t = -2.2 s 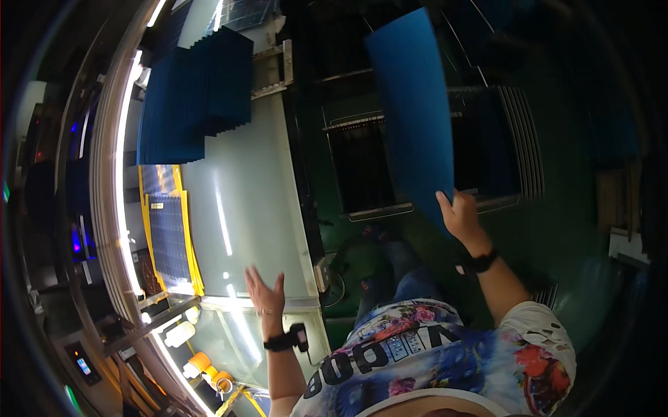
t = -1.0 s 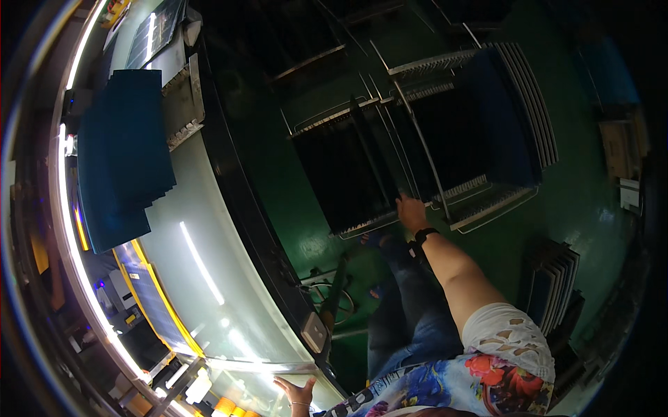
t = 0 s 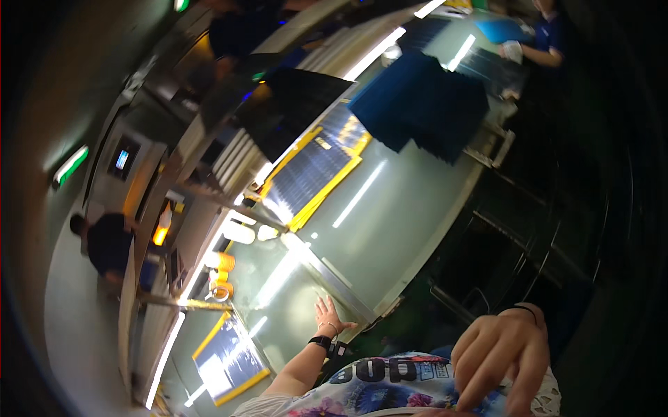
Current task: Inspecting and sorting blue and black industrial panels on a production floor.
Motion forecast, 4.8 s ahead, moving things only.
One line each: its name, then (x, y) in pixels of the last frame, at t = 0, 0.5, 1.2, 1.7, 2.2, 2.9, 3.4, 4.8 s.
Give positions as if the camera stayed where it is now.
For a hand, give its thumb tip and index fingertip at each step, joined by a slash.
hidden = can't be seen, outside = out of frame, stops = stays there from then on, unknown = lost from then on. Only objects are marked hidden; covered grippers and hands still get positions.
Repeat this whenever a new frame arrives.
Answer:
large blue panel: (287, 109) (261, 108) (359, 186) (382, 220) (379, 204) stops
large black-patterned film sleeve: (287, 109) (261, 108) (359, 186) (382, 220) (381, 204) stops
large blue panel with grey back: hidden hidden hidden hidden hidden (555, 307) (558, 300) (595, 290)
right hand: (520, 413)/(484, 416) (284, 149)/(289, 168) (451, 260)/(444, 238) (440, 274)/(438, 276) (467, 353)/(463, 350) (545, 334)/(551, 330) (544, 324)/(544, 325) (599, 361)/(599, 346)

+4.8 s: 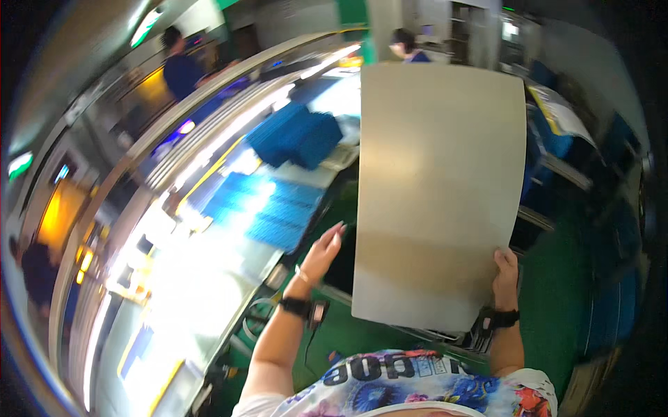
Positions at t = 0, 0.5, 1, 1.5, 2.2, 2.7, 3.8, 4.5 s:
large black-patterned film sleeve: (264, 211) (264, 211) (264, 211) (264, 211) (262, 201) (238, 178) (252, 261) (237, 313)
large blue panel with grey back: (438, 193) (179, 192) (224, 303) (234, 309) (229, 305) stops
left hand: (340, 237)/(340, 225) (159, 282)/(158, 282) (237, 332)/(234, 319) (254, 335)/(248, 322) (280, 256)/(267, 243) (293, 234)/(271, 220) (206, 285)/(213, 290) (176, 358)/(181, 362)
right hand: (499, 249)/(490, 242) (316, 223)/(315, 218) (309, 252)/(298, 233) (313, 238)/(306, 231) (296, 215)/(296, 215) (272, 168)/(271, 170) (301, 249)/(290, 253) (309, 279)/(309, 279)

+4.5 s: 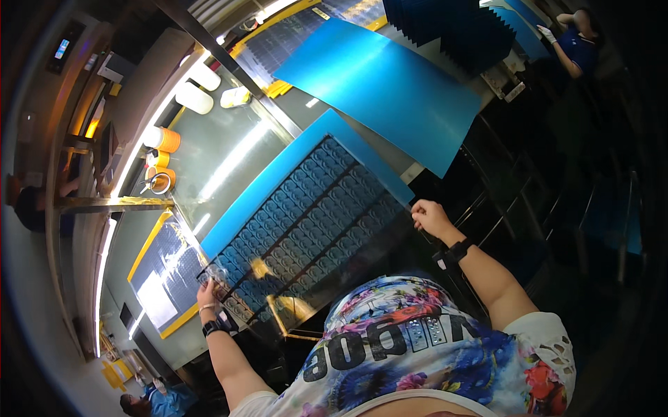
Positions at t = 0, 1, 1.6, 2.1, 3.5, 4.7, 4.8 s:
large black-patterned film sleeve: (305, 229) (306, 218) (312, 216) (303, 222) (307, 215) outside outside
large blue panel with grey back: (297, 214) (297, 214) (297, 214) (297, 214) (306, 215) outside outside
left hand: (208, 276)/(214, 279) (220, 254)/(204, 253) (218, 248)/(209, 238) (216, 252)/(206, 242) (273, 312)/(278, 315) (355, 197)/(359, 191) (352, 199)/(356, 194)
right hand: (414, 214)/(413, 214) (420, 189)/(424, 188) (433, 187)/(436, 187) (391, 166)/(375, 150) (420, 172)/(414, 184) outside outside

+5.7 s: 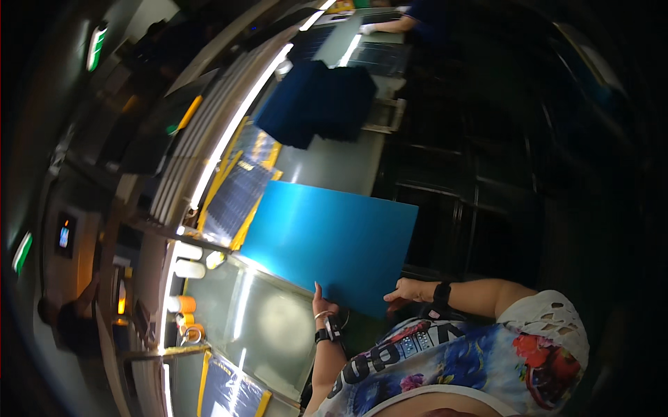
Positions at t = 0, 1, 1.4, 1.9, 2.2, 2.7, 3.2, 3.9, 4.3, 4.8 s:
large blue panel: (329, 245) (476, 223) (541, 225) (513, 226) (507, 233) (496, 224) (496, 220) (495, 218) (499, 216) (494, 218)
left hand: (313, 285)/(324, 281) (419, 224)/(423, 218) (346, 270)/(348, 269) (259, 316)/(259, 320) (257, 320)/(256, 324) (273, 316)/(273, 321) (278, 313)/(278, 318) (287, 310)/(287, 316) (290, 301)/(290, 307) (292, 294)/(291, 300)
right hand: (384, 297)/(388, 302) (496, 281)/(494, 277) (525, 275)/(525, 280) (498, 275)/(500, 278) (491, 280)/(492, 283) (486, 270)/(487, 270) (485, 265)/(486, 267) stops

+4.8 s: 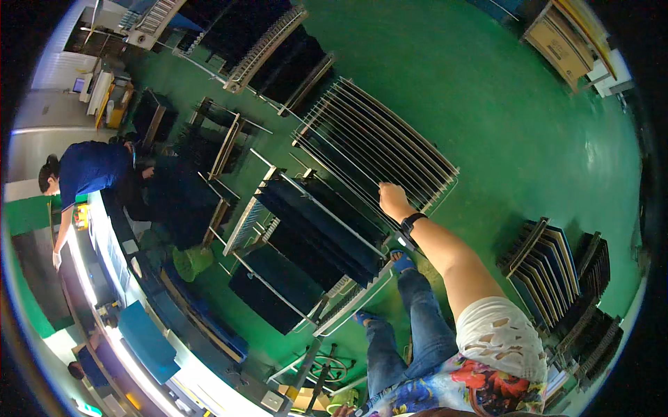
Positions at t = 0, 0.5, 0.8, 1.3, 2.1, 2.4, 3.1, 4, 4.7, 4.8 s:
large blue panel: (336, 154) (337, 151) (336, 158) (338, 163) (339, 153) (339, 155) (339, 155) (357, 161) hidden hidden
left hand: (333, 392)/(339, 394) (331, 393)/(338, 395) (334, 394)/(341, 396) (338, 396)/(345, 397) (350, 400)/(358, 401) (345, 399)/(353, 400) (344, 398)/(350, 400) (346, 391)/(352, 389) (394, 354)/(397, 350) (398, 354)/(401, 351)
right hand: (381, 192)/(382, 191) (380, 189)/(381, 188) (371, 187)/(371, 185) (375, 187)/(374, 184) (388, 194)/(390, 190) (387, 193)/(387, 190) (389, 194)/(389, 189) (391, 196)/(394, 180) (403, 240)/(403, 237) (366, 272)/(364, 267)

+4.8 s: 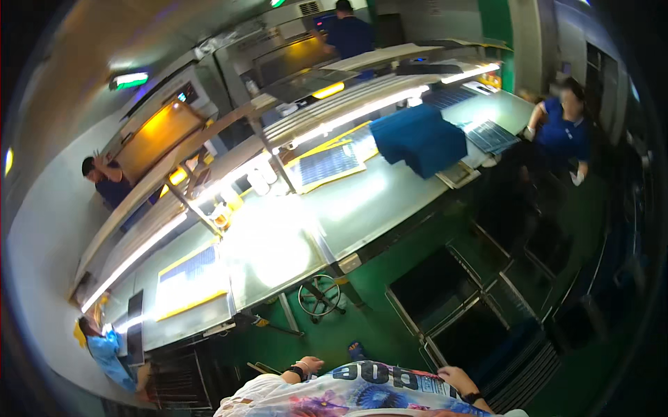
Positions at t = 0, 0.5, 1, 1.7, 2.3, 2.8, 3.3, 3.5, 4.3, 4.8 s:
small blue panel: hidden hidden hidden outside outside outside (230, 370) (254, 342) (299, 325) (291, 331)
left hand: (323, 360)/(319, 361) (283, 358)/(287, 360) outside outside outside outside (240, 399)/(251, 400) (264, 372)/(277, 375) (291, 359)/(307, 360) (279, 366)/(292, 368)
right hand: (437, 375)/(436, 373) (359, 297)/(356, 292) (319, 283)/(316, 278) (323, 292)/(325, 291) (292, 327)/(288, 327) (262, 380)/(263, 380) (272, 372)/(270, 370) (304, 342)/(300, 341) (360, 289)/(364, 293) (330, 144)/(337, 128)

